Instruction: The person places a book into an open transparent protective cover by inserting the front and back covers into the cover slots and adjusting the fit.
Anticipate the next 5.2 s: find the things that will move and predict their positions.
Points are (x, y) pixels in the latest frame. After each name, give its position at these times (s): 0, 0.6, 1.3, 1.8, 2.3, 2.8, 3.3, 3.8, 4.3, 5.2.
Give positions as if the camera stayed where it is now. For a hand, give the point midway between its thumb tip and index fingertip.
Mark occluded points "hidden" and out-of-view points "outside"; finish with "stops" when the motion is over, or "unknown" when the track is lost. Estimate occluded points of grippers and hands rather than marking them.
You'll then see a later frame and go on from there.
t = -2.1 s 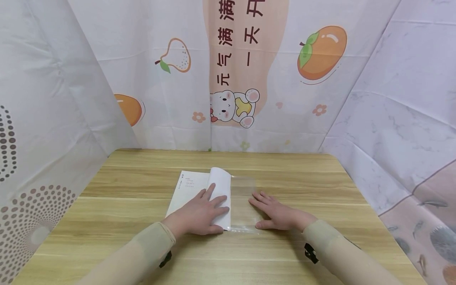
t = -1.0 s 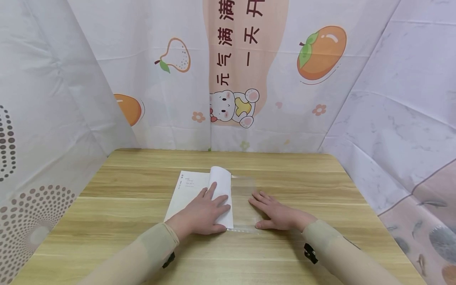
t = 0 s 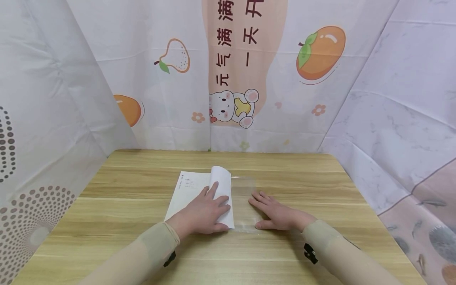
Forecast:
left hand: (232, 220) (231, 221) (228, 222) (225, 221) (219, 222) (218, 223) (220, 223) (222, 223) (225, 222) (228, 223)

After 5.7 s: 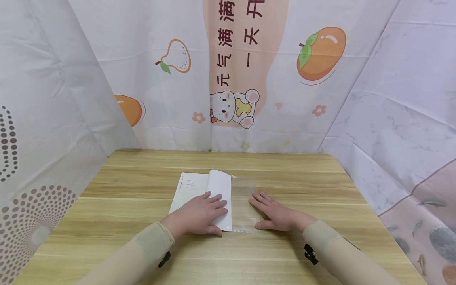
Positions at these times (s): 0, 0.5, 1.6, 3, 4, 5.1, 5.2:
left hand: (228, 225) (227, 224) (224, 210) unknown

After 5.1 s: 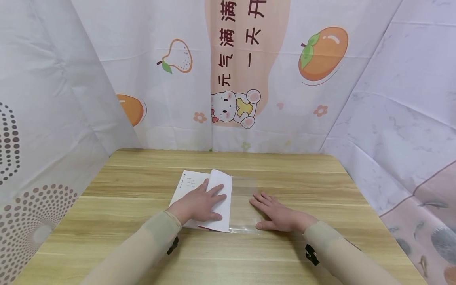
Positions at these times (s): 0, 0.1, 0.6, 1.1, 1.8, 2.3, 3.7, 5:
left hand: (228, 209) (228, 209) (228, 212) (227, 220) (228, 219) unknown

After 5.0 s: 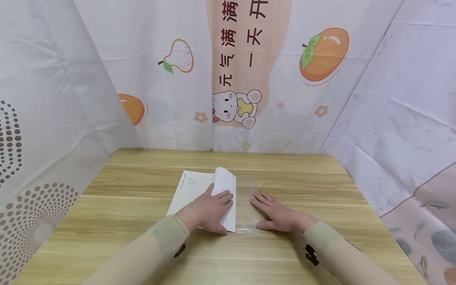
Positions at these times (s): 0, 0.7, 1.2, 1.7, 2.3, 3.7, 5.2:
left hand: (234, 218) (236, 218) (239, 219) (233, 201) (222, 195) (223, 197) (227, 198)

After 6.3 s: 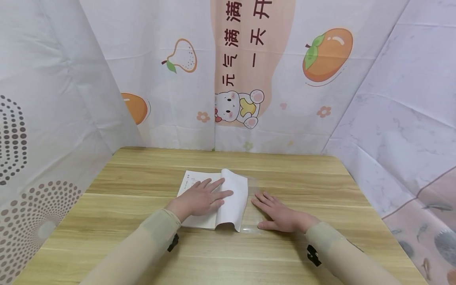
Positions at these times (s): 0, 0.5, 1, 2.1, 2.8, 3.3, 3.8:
left hand: (231, 199) (231, 205) (232, 217) (236, 215) (240, 215) (241, 215) (233, 211)

